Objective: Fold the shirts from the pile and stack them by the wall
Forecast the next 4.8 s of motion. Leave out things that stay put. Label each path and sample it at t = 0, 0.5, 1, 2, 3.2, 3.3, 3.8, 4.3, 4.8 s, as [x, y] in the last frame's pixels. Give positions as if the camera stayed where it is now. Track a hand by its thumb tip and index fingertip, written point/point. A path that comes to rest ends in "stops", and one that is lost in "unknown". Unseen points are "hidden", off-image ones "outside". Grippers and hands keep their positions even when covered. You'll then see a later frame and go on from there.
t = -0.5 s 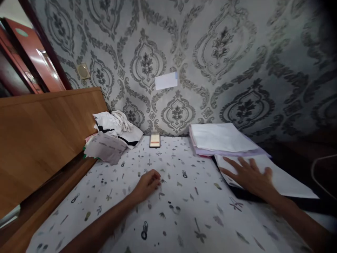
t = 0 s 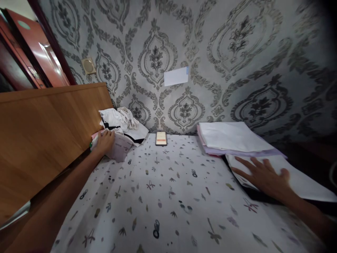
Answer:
grey T-shirt with printed logos: [117, 146] [115, 146] [128, 169] [159, 185] [167, 231] [168, 229] [164, 232] [161, 227] [160, 230]
left hand: [113, 138]/[116, 134] [108, 140]/[110, 138] [129, 145]/[128, 147] unknown

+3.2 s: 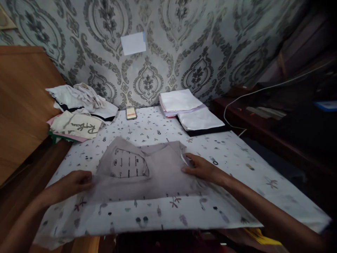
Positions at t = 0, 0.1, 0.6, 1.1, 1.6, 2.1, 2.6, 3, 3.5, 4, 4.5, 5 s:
grey T-shirt with printed logos: [145, 172] [146, 171] [145, 175] [143, 172] [140, 170] [142, 165] [143, 168] [143, 165] [143, 164] [142, 164] [143, 165] [143, 168]
left hand: [92, 182]/[81, 184] [98, 178]/[88, 181] [122, 149]/[131, 143] [118, 148]/[119, 145] [114, 145]/[109, 146] [111, 136]/[107, 137] [116, 144]/[117, 143] [111, 140]/[107, 142] [111, 137]/[110, 135] [130, 146]/[132, 139] [111, 150]/[108, 143] [106, 153]/[104, 153]
right hand: [181, 167]/[180, 159] [185, 163]/[184, 156] [175, 159]/[173, 162] [184, 162]/[177, 162] [176, 151]/[175, 154] [166, 124]/[168, 124] [169, 135]/[162, 129] [164, 130]/[163, 133] [161, 128]/[161, 127] [152, 139]/[149, 138] [166, 139]/[163, 132] [167, 139]/[165, 133]

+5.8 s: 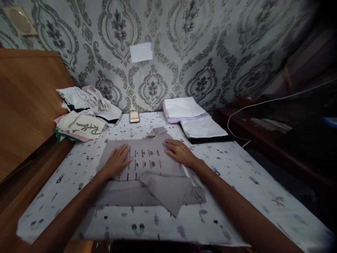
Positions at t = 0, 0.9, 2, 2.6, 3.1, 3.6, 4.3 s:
grey T-shirt with printed logos: [147, 171] [138, 175] [140, 181] [142, 179] [140, 176] [138, 177] [139, 183]
left hand: [131, 158]/[130, 148] [91, 210]/[96, 212] [108, 182]/[108, 166] [130, 174]/[135, 164] [119, 147]/[120, 141] [119, 142]/[118, 142] [110, 161]/[113, 159]
right hand: [166, 150]/[163, 144] [176, 198]/[177, 207] [183, 207]/[175, 208] [161, 183]/[154, 170] [170, 136]/[168, 132] [160, 124]/[163, 124] [182, 157]/[176, 155]

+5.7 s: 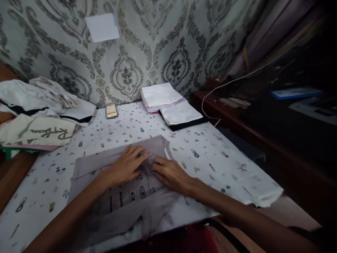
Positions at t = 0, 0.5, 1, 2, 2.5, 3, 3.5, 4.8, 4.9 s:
grey T-shirt with printed logos: [125, 188] [130, 190] [128, 189] [120, 180] [119, 177] [118, 177] [124, 177] [138, 175] [139, 176]
left hand: [140, 168]/[152, 155] [131, 166]/[133, 163] [136, 173]/[135, 157] unknown
right hand: [156, 171]/[152, 172] [159, 158]/[154, 155] [163, 162]/[158, 152] [152, 176]/[151, 181] [150, 185]/[146, 167] [153, 182]/[150, 183] [155, 150]/[160, 152] [191, 183]/[179, 167] [193, 184]/[181, 168]

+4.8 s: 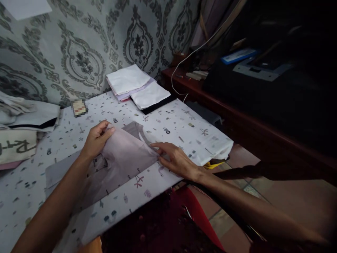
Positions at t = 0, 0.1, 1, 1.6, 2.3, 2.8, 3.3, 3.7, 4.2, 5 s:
left hand: [115, 129]/[111, 132] [114, 129]/[111, 133] [108, 134]/[104, 136] [107, 137]/[104, 135] [102, 128]/[95, 130] [113, 125]/[108, 129] [127, 127]/[120, 130] [131, 133]/[130, 129] [146, 161]/[159, 158] [156, 156]/[162, 156]
right hand: [161, 157]/[150, 146] [163, 157]/[151, 147] [155, 151]/[155, 151] [155, 151]/[153, 149] [161, 156]/[156, 154] [166, 157]/[161, 159] [166, 159]/[166, 164] [166, 159]/[166, 164] [164, 156]/[160, 154] [164, 152]/[162, 154]

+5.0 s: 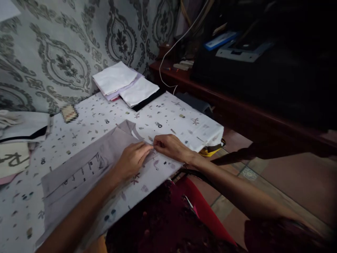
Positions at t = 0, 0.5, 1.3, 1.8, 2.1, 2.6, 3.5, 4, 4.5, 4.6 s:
grey T-shirt with printed logos: [98, 169] [101, 170] [96, 175] [95, 173] [95, 173] [95, 176] [92, 175] [92, 176] [94, 174] [91, 173]
left hand: [148, 151]/[154, 151] [154, 153]/[155, 156] [108, 147]/[109, 147] [99, 151]/[100, 150] [100, 151]/[100, 153] [99, 155]/[100, 154] [123, 135]/[132, 127] [131, 133]/[130, 123] [114, 155]/[121, 148] [113, 162]/[120, 155]
right hand: [157, 147]/[156, 149] [157, 147]/[156, 150] [137, 152]/[133, 153] [137, 152]/[133, 155] [137, 153]/[134, 155] [136, 154]/[134, 156] [136, 152]/[133, 155] [137, 154]/[135, 156] [152, 145]/[150, 145] [149, 149]/[146, 148]

